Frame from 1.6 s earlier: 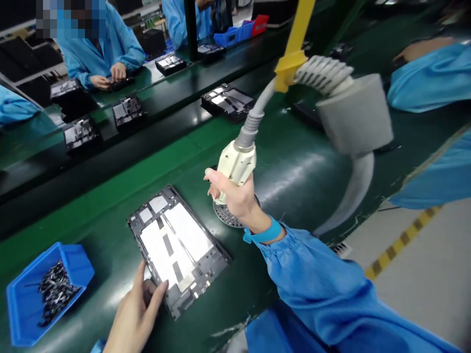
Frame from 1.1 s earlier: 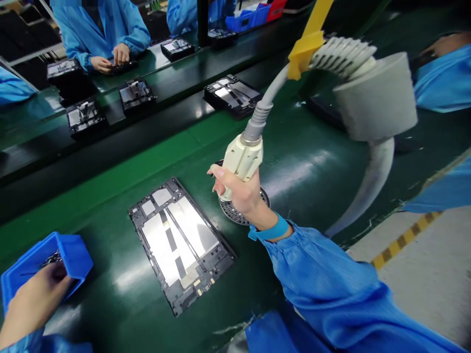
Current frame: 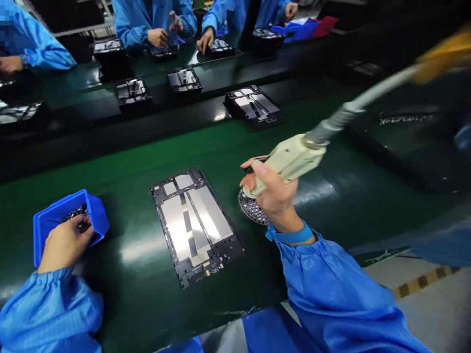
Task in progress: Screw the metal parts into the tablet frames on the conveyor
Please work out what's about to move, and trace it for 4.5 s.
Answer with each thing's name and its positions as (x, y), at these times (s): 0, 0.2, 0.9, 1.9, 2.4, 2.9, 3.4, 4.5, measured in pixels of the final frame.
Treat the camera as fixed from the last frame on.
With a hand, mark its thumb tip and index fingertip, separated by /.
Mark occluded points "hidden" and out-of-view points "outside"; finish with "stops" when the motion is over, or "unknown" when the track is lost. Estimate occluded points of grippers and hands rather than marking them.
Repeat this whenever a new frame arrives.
cream electric screwdriver: (288, 160) (314, 197) (210, 295) (305, 170) (296, 169) (295, 172) (280, 191) (135, 154)
small metal part: hidden hidden hidden (193, 215) (167, 196) (151, 187) (158, 190) (161, 188)
left hand: (91, 225)/(91, 227) (91, 222)/(86, 223) (134, 210)/(138, 209) (197, 216)/(190, 223) (163, 192)/(164, 193) (148, 185)/(146, 187) (154, 190)/(156, 191) (158, 191)/(162, 191)
right hand: (250, 162)/(249, 170) (275, 194)/(251, 193) (202, 297)/(187, 280) (272, 168)/(260, 175) (265, 168)/(255, 174) (265, 174)/(254, 176) (276, 181)/(262, 180) (113, 163)/(125, 171)

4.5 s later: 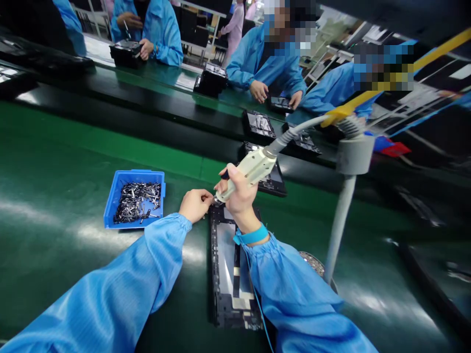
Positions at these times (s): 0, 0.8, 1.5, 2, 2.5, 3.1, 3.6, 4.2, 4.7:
cream electric screwdriver: (252, 170) (413, 188) (431, 292) (458, 300) (432, 278) (410, 270) (406, 301) outside (367, 352)
black tablet frame: (234, 265) hidden hidden (156, 130) stops
black tablet frame: (269, 176) (269, 176) (269, 176) (258, 166) (249, 158) (244, 251) stops
small metal part: hidden hidden hidden hidden hidden hidden hidden (159, 190) (259, 232)
right hand: (227, 165)/(222, 175) (425, 159)/(341, 168) (409, 272)/(358, 253) (416, 272)/(382, 260) (397, 254)/(370, 255) (368, 249)/(352, 255) unknown

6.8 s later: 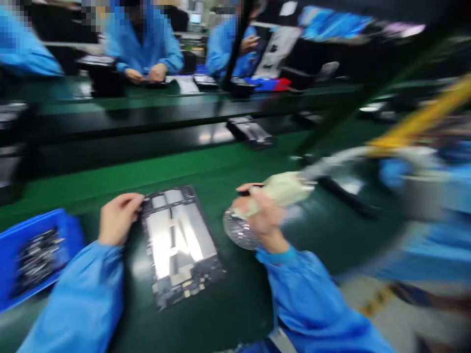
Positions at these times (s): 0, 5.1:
black tablet frame: (250, 131) (176, 194)
left hand: (141, 200)/(140, 202) (156, 193)/(143, 186)

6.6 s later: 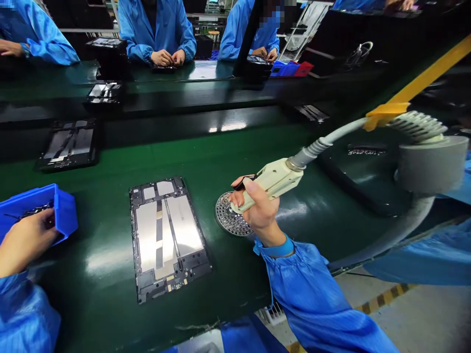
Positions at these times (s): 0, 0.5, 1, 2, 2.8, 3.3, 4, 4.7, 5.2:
cream electric screwdriver: (272, 180) (280, 201) (165, 292) (252, 258) (275, 177) (270, 177) (218, 176) (117, 152) (116, 152)
left hand: (63, 223)/(62, 219) (66, 221)/(71, 214) (69, 219)/(70, 217) (95, 205)/(103, 210) (135, 186)/(131, 186) (129, 185)/(123, 187) (141, 188)/(138, 194) (139, 191)/(144, 193) (137, 191)/(140, 194)
right hand: (245, 180)/(237, 186) (247, 198)/(228, 197) (154, 300)/(140, 286) (222, 254)/(203, 238) (242, 174)/(240, 182) (242, 175)/(237, 185) (189, 176)/(183, 182) (93, 156)/(103, 166) (90, 155)/(104, 167)

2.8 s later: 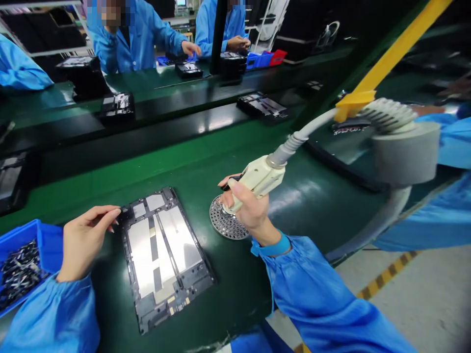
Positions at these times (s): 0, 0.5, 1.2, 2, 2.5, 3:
cream electric screwdriver: (259, 178) (253, 180) (192, 196) (93, 179) (92, 180) (279, 144)
small metal part: (123, 210) (117, 210) (134, 211) (135, 208) (131, 208) (128, 211)
left hand: (121, 209)/(118, 209) (116, 208)/(111, 211) (132, 207)/(129, 213) (130, 210)/(136, 212) (129, 210)/(132, 213) (125, 211)/(125, 211)
right hand: (226, 180)/(227, 188) (225, 183)/(224, 191) (164, 200)/(162, 203) (69, 188)/(84, 195) (64, 189)/(84, 197) (238, 146)/(246, 149)

